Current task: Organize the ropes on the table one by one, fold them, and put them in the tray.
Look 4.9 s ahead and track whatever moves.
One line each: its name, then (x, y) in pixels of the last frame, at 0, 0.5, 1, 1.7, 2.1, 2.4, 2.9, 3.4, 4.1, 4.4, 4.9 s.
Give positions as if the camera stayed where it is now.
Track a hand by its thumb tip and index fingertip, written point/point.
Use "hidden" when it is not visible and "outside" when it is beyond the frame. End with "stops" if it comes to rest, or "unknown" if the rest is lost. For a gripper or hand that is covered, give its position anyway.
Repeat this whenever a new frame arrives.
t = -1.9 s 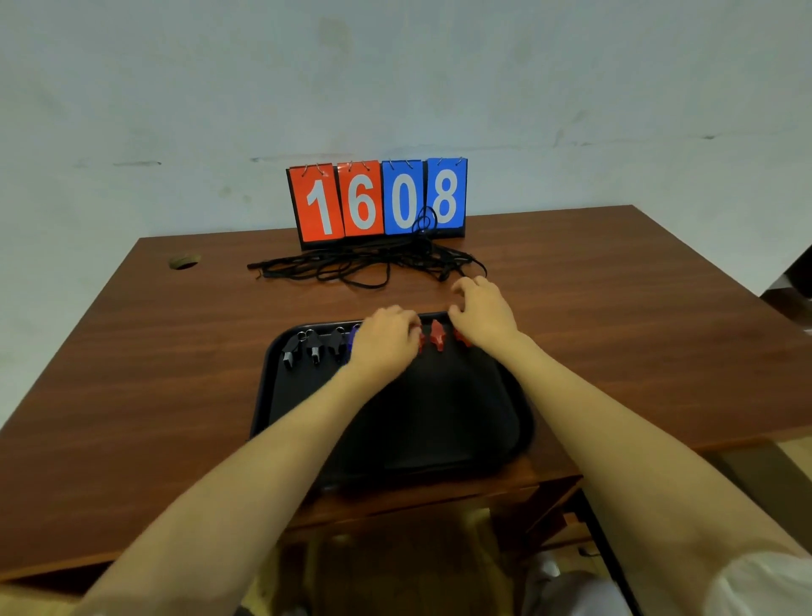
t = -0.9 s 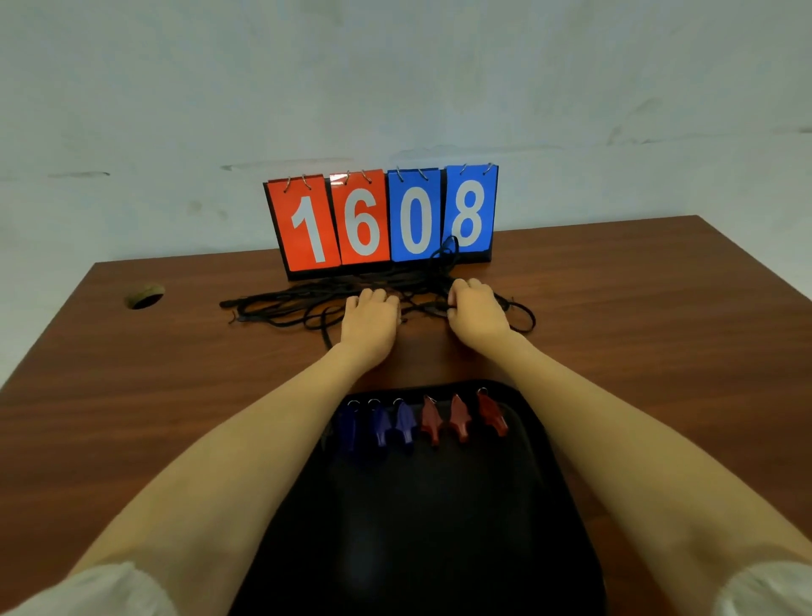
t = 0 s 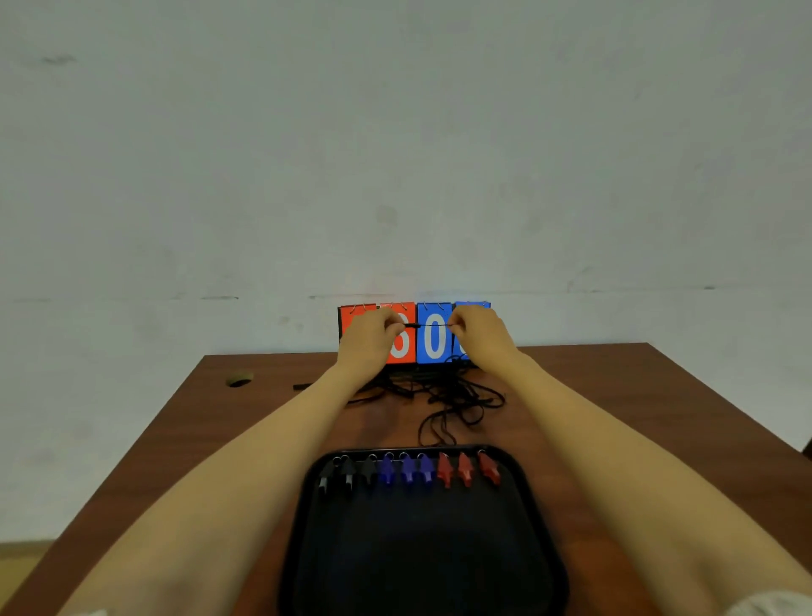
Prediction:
black rope: (421, 326) (410, 326) (412, 362) (426, 512) (422, 555) (424, 558) (425, 559) (432, 561) (424, 561) stops
left hand: (397, 319)/(399, 322) (371, 343)/(369, 352) (346, 365)/(355, 368) (328, 509)/(339, 514) (317, 548)/(317, 551) (314, 559)/(316, 561) (313, 555)/(319, 556) (370, 566)/(372, 546) (444, 452)/(441, 444) (436, 419)/(431, 416) (449, 407)/(442, 415)
right hand: (460, 322)/(457, 330) (491, 296)/(483, 291) (511, 347)/(503, 346) (533, 515)/(530, 508) (548, 540)/(539, 544) (546, 550)/(544, 552) (549, 542)/(546, 542) (525, 553)/(517, 533) (482, 441)/(472, 434) (461, 421)/(443, 406) (454, 397)/(453, 397)

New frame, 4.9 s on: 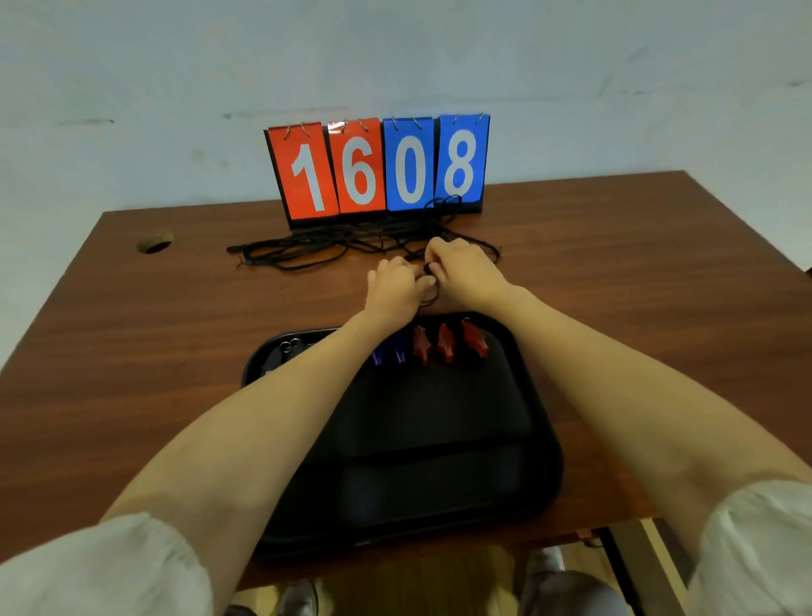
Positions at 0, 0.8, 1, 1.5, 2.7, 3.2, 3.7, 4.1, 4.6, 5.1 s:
black rope: (425, 273) (437, 51) (422, 60) (394, 238) (396, 445) (401, 445) (400, 438) stops
left hand: (427, 272)/(420, 280) (336, 95)/(345, 111) (293, 96)/(292, 104) (241, 257)/(238, 267) (253, 437)/(253, 444) (302, 466)/(302, 436) (292, 459)/(300, 445) (300, 464)/(299, 435) (419, 321)/(420, 301) (453, 257)/(446, 251)
right hand: (434, 259)/(434, 258) outside outside (613, 195)/(607, 212) (546, 424)/(549, 423) (513, 440)/(502, 414) (530, 433)/(513, 419) (524, 442)/(509, 412) (515, 304)/(503, 282) (487, 252)/(481, 242)

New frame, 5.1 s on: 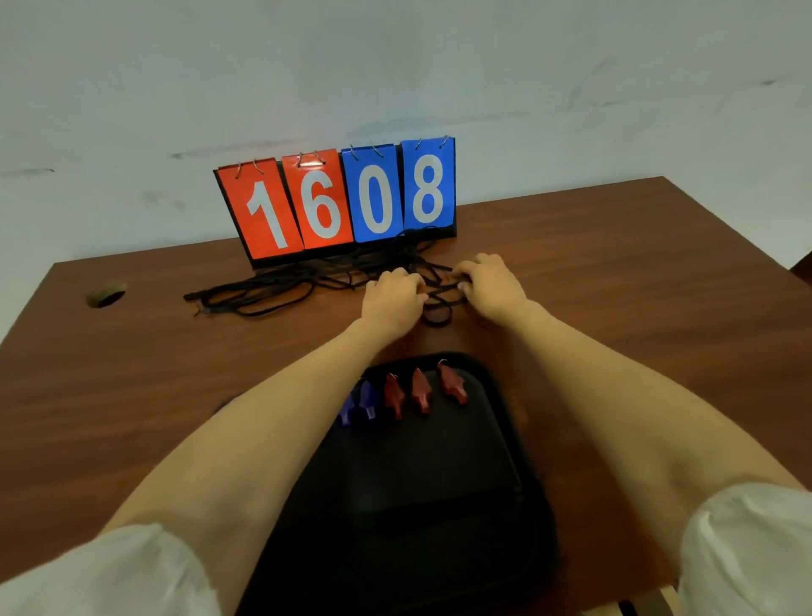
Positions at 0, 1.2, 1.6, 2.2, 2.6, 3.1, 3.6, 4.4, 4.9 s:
black rope: (439, 292) (432, 87) (398, 143) (351, 435) (357, 527) (370, 527) (376, 513) (366, 514) (366, 514)
left hand: (425, 291)/(419, 283) (357, 164)/(352, 185) (202, 164)/(225, 162) (150, 487)/(175, 476) (167, 557)/(183, 553) (186, 560)/(190, 561) (242, 573)/(247, 517) (330, 407)/(335, 369) (353, 286)/(357, 270)
right hand: (463, 281)/(457, 269) outside (658, 96)/(638, 111) (551, 408)/(554, 423) (553, 492)/(572, 537) (547, 498)/(563, 526) (519, 515)/(499, 472) (437, 372)/(426, 340) (406, 258)/(392, 255)

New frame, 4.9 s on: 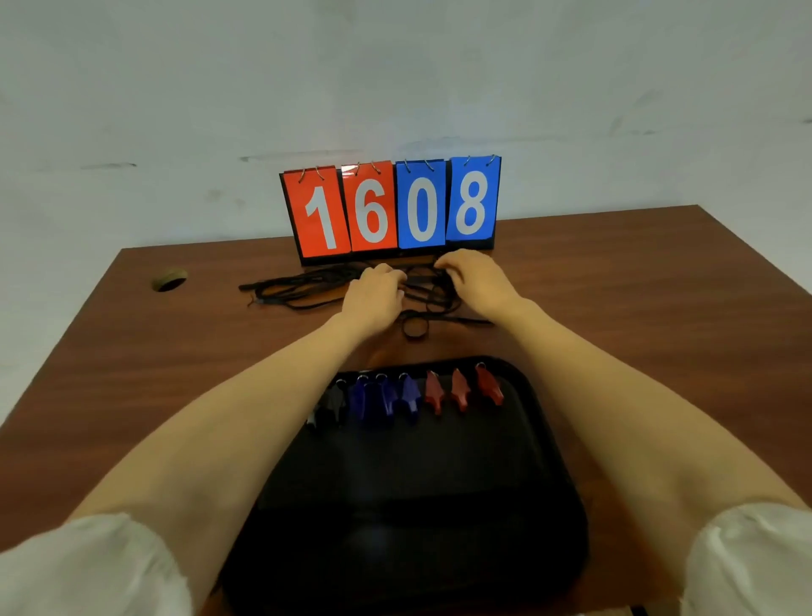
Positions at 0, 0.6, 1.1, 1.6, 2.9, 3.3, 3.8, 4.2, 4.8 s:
black rope: (416, 272) (417, 271) (409, 193) (419, 128) (415, 509) stops
left hand: (400, 287)/(403, 273) (400, 285)/(395, 273) (377, 204)/(379, 216) (285, 148)/(293, 163) (265, 520)/(271, 523) (263, 525)/(274, 519) (312, 545)/(332, 508) (324, 559)/(337, 526) (416, 411)/(414, 387)
right hand: (452, 265)/(438, 261) (444, 265)/(441, 260) (495, 158)/(489, 165) (648, 73)/(616, 79) (591, 492)/(582, 504) (592, 492)/(586, 506) (563, 522)/(535, 492) (550, 532)/(532, 507) (505, 386)/(497, 358)

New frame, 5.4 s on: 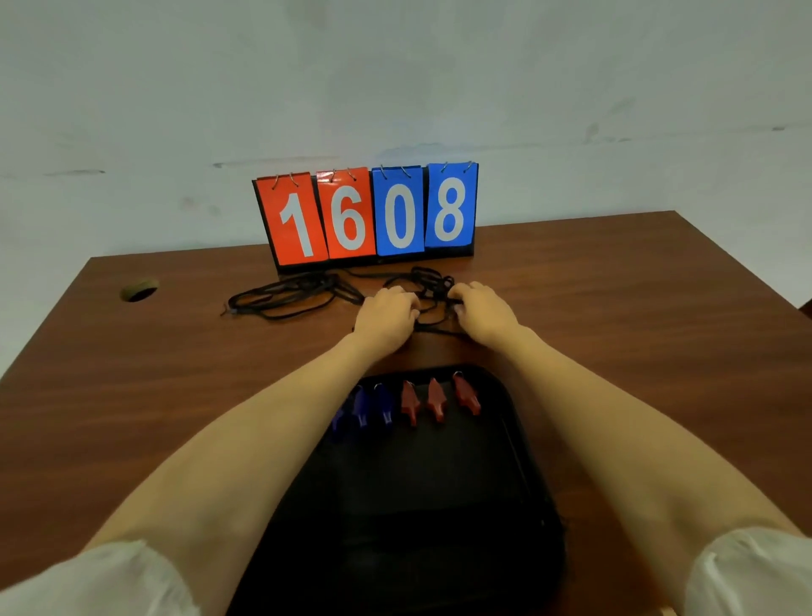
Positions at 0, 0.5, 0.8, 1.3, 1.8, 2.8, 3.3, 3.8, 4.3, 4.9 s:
black rope: (431, 292) (432, 294) (432, 295) (434, 281) (427, 288) (397, 244) (371, 267) (367, 188) (354, 264) (363, 397)
left hand: (415, 307)/(416, 303) (408, 315)/(399, 315) (395, 304)/(387, 284) (415, 238)/(412, 237) (410, 237)/(413, 230) (308, 181)/(323, 173) (284, 243)/(296, 234) (349, 159)/(357, 162) (237, 270)/(259, 262) (219, 425)/(218, 418)
right hand: (459, 305)/(451, 293) (467, 282)/(466, 287) (471, 251)/(459, 249) (459, 228)/(453, 227) (424, 245)/(424, 244) (525, 212)/(511, 228) (506, 261)/(474, 255) (368, 204)/(393, 139) (494, 242)/(480, 213) (518, 376)/(501, 375)

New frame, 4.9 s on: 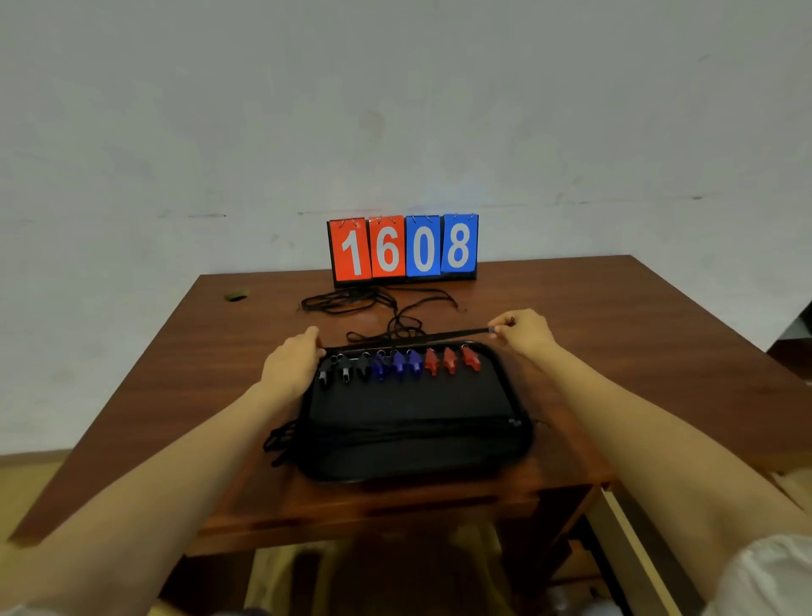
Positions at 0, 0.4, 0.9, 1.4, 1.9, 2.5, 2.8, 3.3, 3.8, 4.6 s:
black rope: (403, 340) (410, 388) (418, 425) (417, 424) (420, 425) (413, 421) stops
black rope: (412, 296) (412, 296) (412, 296) (412, 296) (412, 296) (412, 296) (412, 296) (417, 300) (398, 281) (410, 205)
left hand: (317, 349)/(315, 348) (310, 392)/(318, 388) (312, 421)/(314, 425) (323, 428)/(327, 406) (350, 445)/(360, 421) (395, 343)/(397, 339) (399, 309)/(397, 305) (379, 308)/(385, 306) (434, 270)/(427, 253) (337, 203)/(339, 207)
right hand: (501, 327)/(491, 329) (522, 375)/(512, 384) (526, 415)/(532, 422) (526, 399)/(516, 395) (507, 427)/(492, 416) (458, 337)/(452, 327) (459, 311)/(459, 296) (459, 304)/(461, 300) (436, 253)/(436, 257) (519, 193)/(514, 189)

